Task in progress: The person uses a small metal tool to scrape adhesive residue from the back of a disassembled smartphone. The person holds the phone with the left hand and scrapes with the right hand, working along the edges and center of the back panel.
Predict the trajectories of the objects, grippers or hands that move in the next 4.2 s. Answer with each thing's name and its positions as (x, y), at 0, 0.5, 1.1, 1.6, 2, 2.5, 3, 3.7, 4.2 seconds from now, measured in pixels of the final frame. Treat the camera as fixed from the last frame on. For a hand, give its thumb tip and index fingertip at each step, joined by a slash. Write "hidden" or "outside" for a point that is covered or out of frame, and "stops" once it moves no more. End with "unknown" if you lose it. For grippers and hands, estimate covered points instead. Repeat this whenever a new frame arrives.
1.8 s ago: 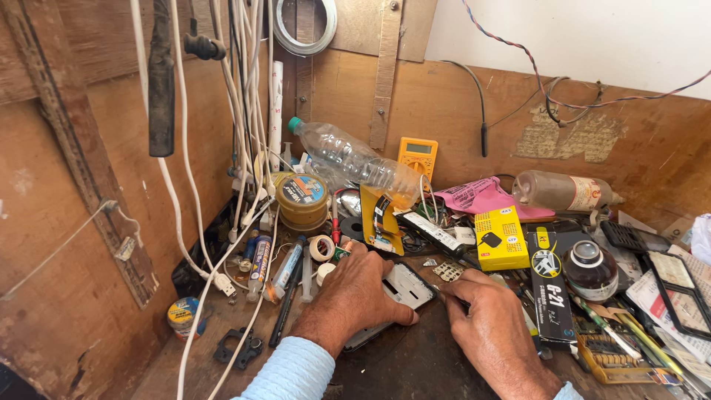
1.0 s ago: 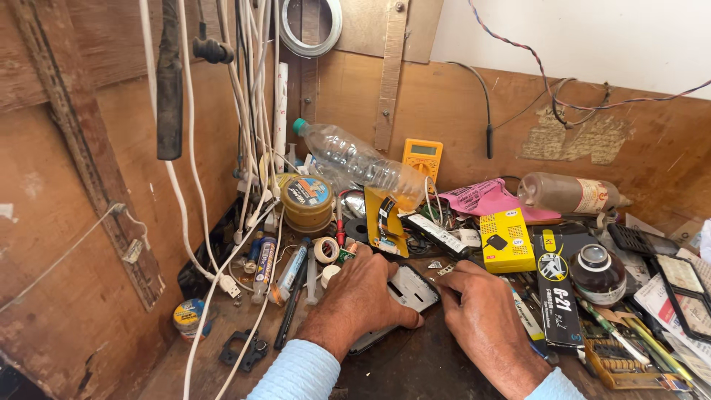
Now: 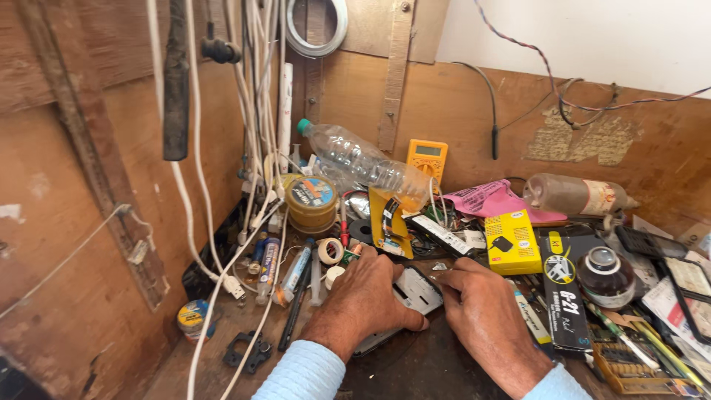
disassembled smartphone with grey panel: (396, 307) (394, 307) (391, 306) (401, 299) (407, 280) (401, 249) (379, 260) stops
small metal tweezers: (439, 283) (433, 278) (421, 268) (488, 284) (488, 281) (482, 285) (469, 295) (455, 304) (465, 298)
left hand: (424, 333)/(397, 275) (420, 332)/(397, 282) (420, 331)/(397, 282) (424, 329)/(401, 256) (436, 307)/(385, 217) (438, 278)/(421, 267) (405, 271)/(404, 270) (408, 275)/(403, 277) (409, 278)/(406, 277)
right hand: (444, 289)/(437, 278) (439, 285)/(435, 278) (433, 278)/(421, 268) (466, 282)/(466, 304) (463, 281)/(471, 295) (463, 277)/(462, 289) (466, 300)/(469, 291) (460, 313)/(450, 290) (465, 306)/(460, 293)

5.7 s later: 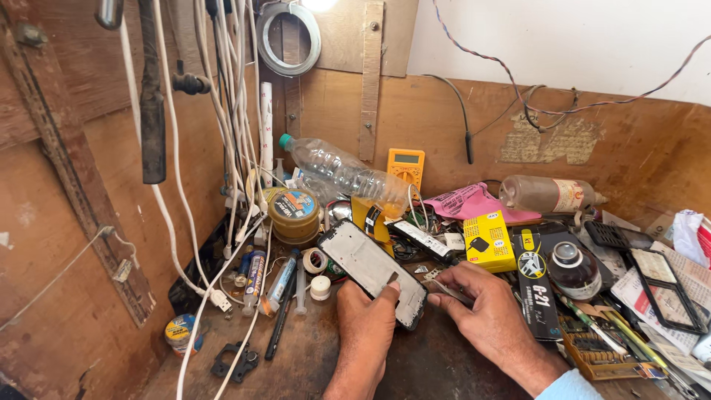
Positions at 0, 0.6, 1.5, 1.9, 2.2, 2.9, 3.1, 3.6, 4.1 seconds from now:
small metal tweezers: (451, 292) (444, 287) (468, 270) (452, 289) (445, 290) (452, 291) (465, 275) (446, 296) (439, 294)
right hand: (432, 299)/(438, 284) (435, 303)/(435, 288) (454, 270)/(470, 277) (435, 303)/(438, 296) (433, 307)/(434, 299) (440, 293)/(443, 289) (449, 280)/(466, 291) (427, 308)/(428, 298) (428, 305)/(432, 300)

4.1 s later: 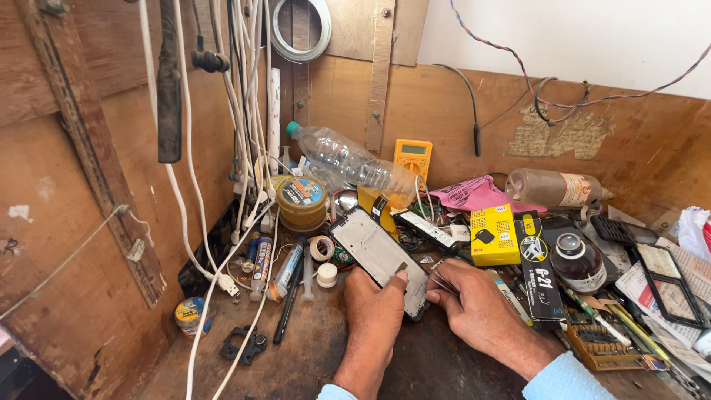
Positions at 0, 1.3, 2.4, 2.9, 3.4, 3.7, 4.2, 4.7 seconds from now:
small metal tweezers: (444, 284) (447, 288) (455, 289) (445, 291) (445, 291) (447, 291) (472, 283) (465, 290)
right hand: (433, 295)/(438, 291) (428, 299)/(435, 294) (432, 299)/(438, 293) (429, 302)/(433, 295) (435, 302)/(433, 295) (433, 301)/(435, 295) (448, 289)/(456, 290) (439, 292)/(440, 289)

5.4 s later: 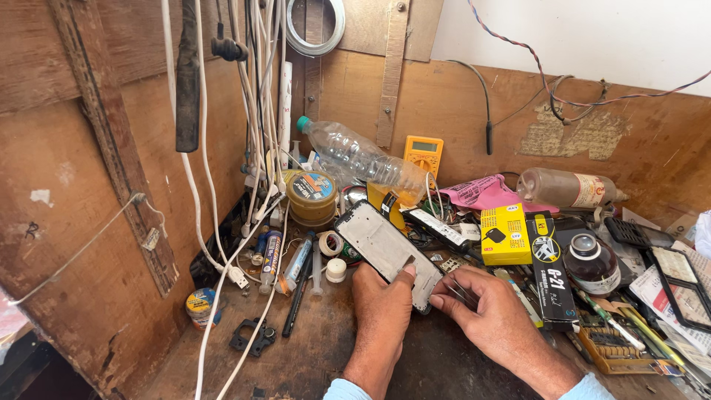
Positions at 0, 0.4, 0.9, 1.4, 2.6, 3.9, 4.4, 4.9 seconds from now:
small metal tweezers: (461, 293) (452, 291) (450, 292) (484, 285) (471, 291) (471, 294) (458, 297) (471, 300)
right hand: (436, 303)/(439, 293) (438, 300)/(438, 293) (444, 302)/(441, 287) (455, 289)/(462, 283) (443, 293)/(447, 291) (449, 297)/(449, 295) (440, 307)/(440, 302) (440, 312)/(441, 299)

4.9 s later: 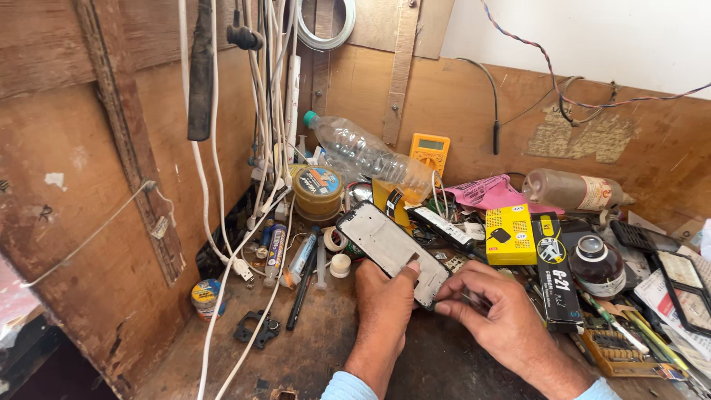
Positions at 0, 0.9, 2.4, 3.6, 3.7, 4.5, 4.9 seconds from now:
disassembled smartphone with grey panel: (393, 254) (398, 255) (389, 267) stops
small metal tweezers: (474, 299) (494, 284) (464, 308) (457, 310) (458, 312) (453, 308) (454, 304)
left hand: (416, 262)/(409, 256) (419, 263)/(412, 257) (409, 266)/(390, 266) stops
right hand: (443, 310)/(444, 298) (467, 279)/(471, 278) (463, 314)/(462, 299) (457, 318)/(451, 299) (456, 319)/(453, 303) (455, 314)/(448, 297) (455, 314)/(448, 294)

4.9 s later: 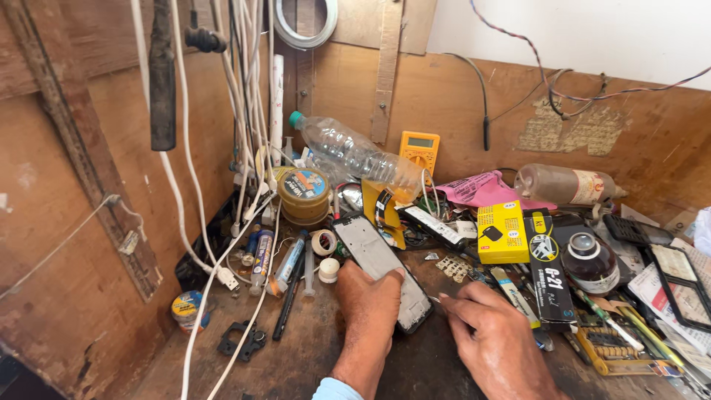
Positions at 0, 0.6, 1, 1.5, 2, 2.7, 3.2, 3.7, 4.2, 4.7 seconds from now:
right hand: (449, 315)/(441, 295) (446, 311)/(442, 297) (451, 318)/(443, 299) (444, 310)/(440, 295) (456, 317)/(451, 305) (450, 316)/(442, 298) (450, 313)/(442, 293) (448, 316)/(442, 297) (442, 314)/(437, 295) (442, 307)/(437, 291)

